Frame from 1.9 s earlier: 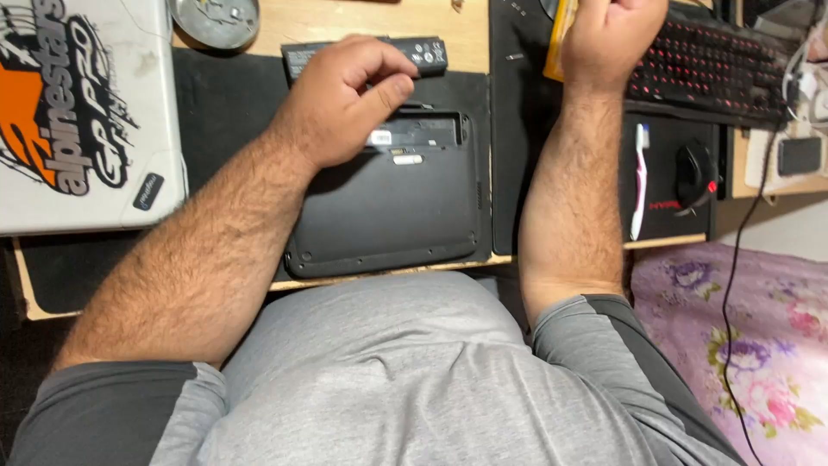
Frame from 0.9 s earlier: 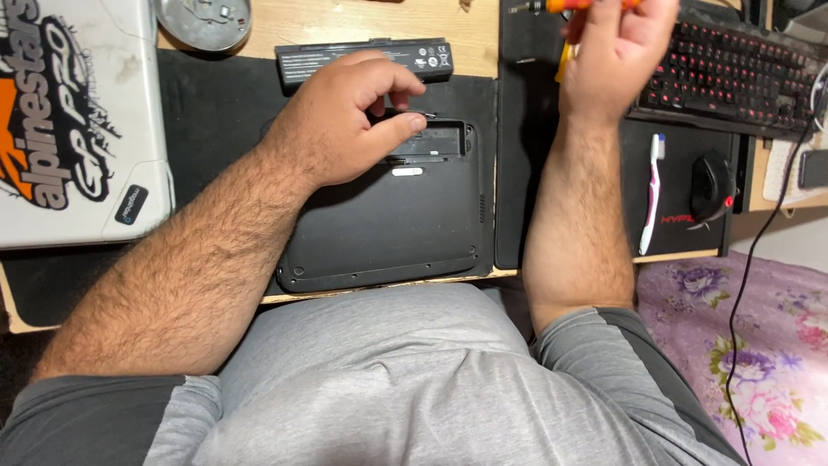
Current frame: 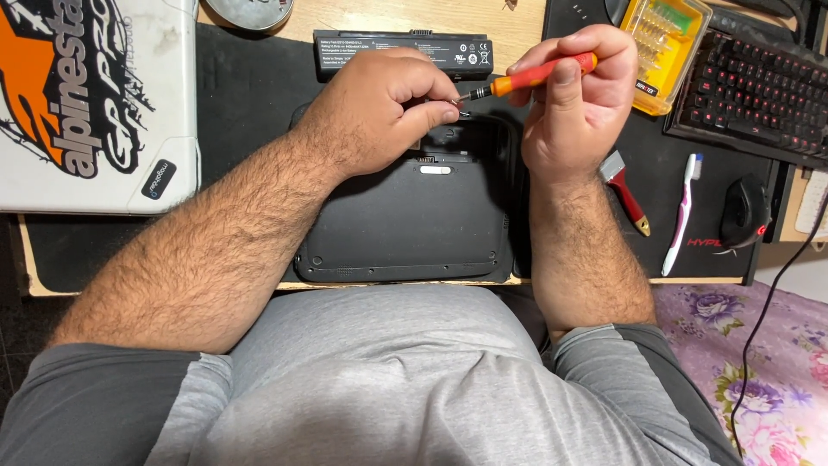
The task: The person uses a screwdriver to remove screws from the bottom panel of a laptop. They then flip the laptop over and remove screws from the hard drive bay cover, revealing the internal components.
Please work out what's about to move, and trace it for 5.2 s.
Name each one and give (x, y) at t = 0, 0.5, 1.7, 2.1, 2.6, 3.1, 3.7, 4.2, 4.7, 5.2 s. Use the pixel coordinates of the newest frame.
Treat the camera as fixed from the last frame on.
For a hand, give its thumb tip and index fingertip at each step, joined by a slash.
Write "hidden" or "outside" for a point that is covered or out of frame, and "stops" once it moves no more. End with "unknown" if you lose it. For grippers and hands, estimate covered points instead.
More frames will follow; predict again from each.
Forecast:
red and orange screwdriver: (528, 78) (524, 82) (521, 111) (513, 118) (524, 108) (525, 111) (525, 113) (481, 127) (479, 129) (474, 129)
left hand: (456, 108)/(456, 110) (456, 102)/(462, 96) (454, 118)/(454, 118) (452, 118)/(451, 122) (447, 88)/(452, 93) (455, 118)/(466, 113) (453, 97)/(460, 94) (436, 56)/(445, 56) (439, 66)/(450, 64) (444, 68)/(453, 69)
right hand: (570, 61)/(573, 51) (557, 71)/(567, 59) (539, 116)/(552, 98) (511, 130)/(525, 96) (546, 120)/(564, 88) (554, 123)/(573, 90) (556, 124)/(575, 96) (472, 129)/(481, 108) (465, 132)/(471, 111) (493, 123)/(465, 100)

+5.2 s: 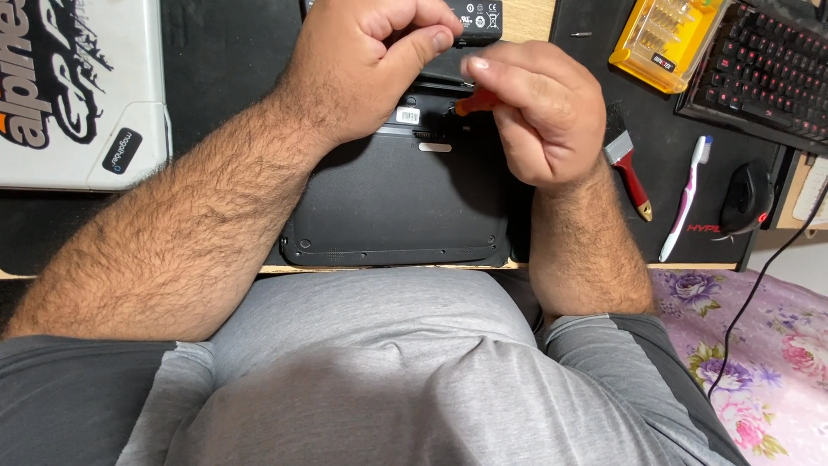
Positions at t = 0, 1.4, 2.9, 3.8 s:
left hand: (450, 27)/(459, 28) (461, 132)/(460, 132) (458, 91)/(451, 96) (432, 20)/(459, 15)
right hand: (503, 94)/(472, 66) (473, 117)/(511, 97) (469, 111)/(503, 85) (448, 120)/(499, 108)

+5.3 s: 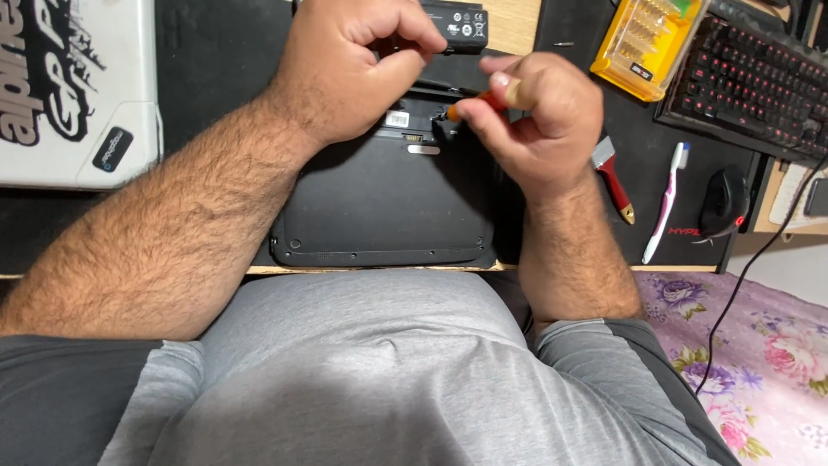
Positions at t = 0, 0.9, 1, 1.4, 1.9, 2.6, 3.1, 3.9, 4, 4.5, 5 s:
red and orange screwdriver: (481, 102) (462, 106) (465, 105) (536, 95) (528, 97) (514, 92) (334, 74) (317, 84) (317, 83) (312, 84) (293, 93)
left hand: (416, 43)/(441, 45) (426, 62)/(442, 60) (423, 65)/(440, 65) (438, 71)/(441, 68) (428, 73)/(434, 69) (379, 2)/(366, 14) (275, 63)/(312, 65) (277, 75)/(310, 66) (279, 73)/(311, 66) (346, 124)/(313, 74) (313, 110)/(311, 98)
right hand: (457, 106)/(502, 98) (446, 115)/(474, 111) (450, 115)/(476, 103) (579, 122)/(612, 104) (560, 126)/(600, 105) (547, 111)/(608, 83) (337, 82)/(341, 46) (318, 85)/(318, 60) (318, 85)/(318, 61) (300, 100)/(327, 74) (283, 114)/(290, 74)

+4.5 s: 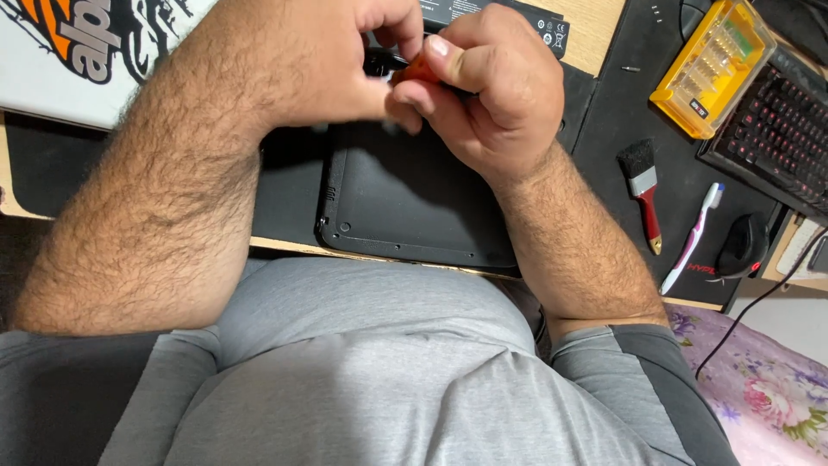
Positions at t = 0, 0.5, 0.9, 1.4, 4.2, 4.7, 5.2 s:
red and orange screwdriver: (419, 71) (403, 79) (393, 51) (400, 78) (418, 79) (421, 80) (426, 61)
left hand: (423, 116)/(400, 59) (394, 97)/(395, 84) (401, 66)/(415, 64) (412, 101)/(409, 64) unknown
right hand: (402, 86)/(437, 64) (386, 98)/(406, 58) (417, 55)/(406, 28) (368, 99)/(421, 72) (398, 100)/(454, 85) (394, 107)/(414, 48) (425, 69)/(444, 45)

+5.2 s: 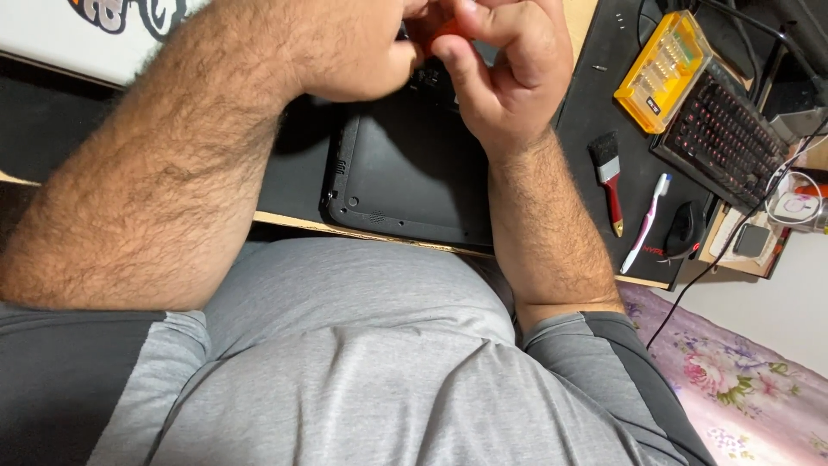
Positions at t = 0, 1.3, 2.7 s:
left hand: (415, 48)/(410, 40) (419, 59)/(403, 40) (401, 61)/(400, 31)
right hand: (446, 38)/(463, 18) (446, 40)/(438, 28) (410, 48)/(450, 43)

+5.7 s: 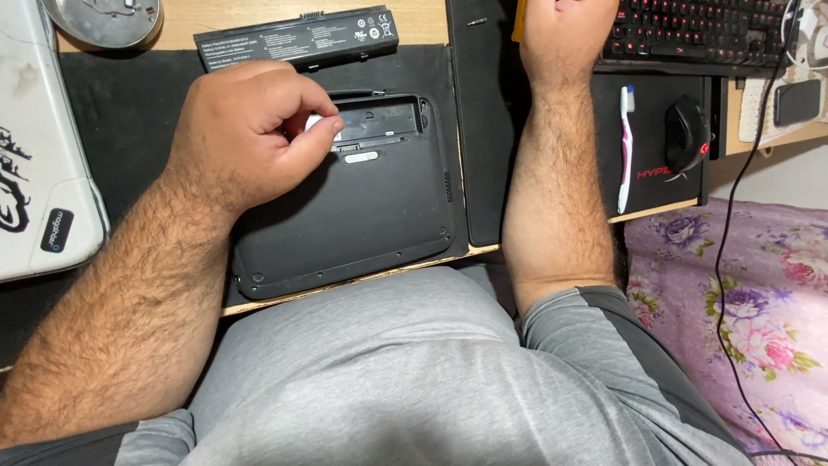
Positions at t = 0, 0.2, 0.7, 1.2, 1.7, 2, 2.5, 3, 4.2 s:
red and orange screwdriver: hidden hidden (439, 57) (417, 81) (411, 95) (403, 115) stops
left hand: (331, 118)/(328, 123) (333, 117)/(331, 123) (355, 123)/(347, 71) (346, 106)/(345, 106) (350, 120)/(342, 123) (360, 135)/(344, 134) (359, 141)/(341, 138) (362, 144)/(343, 136) (349, 136)/(349, 137)

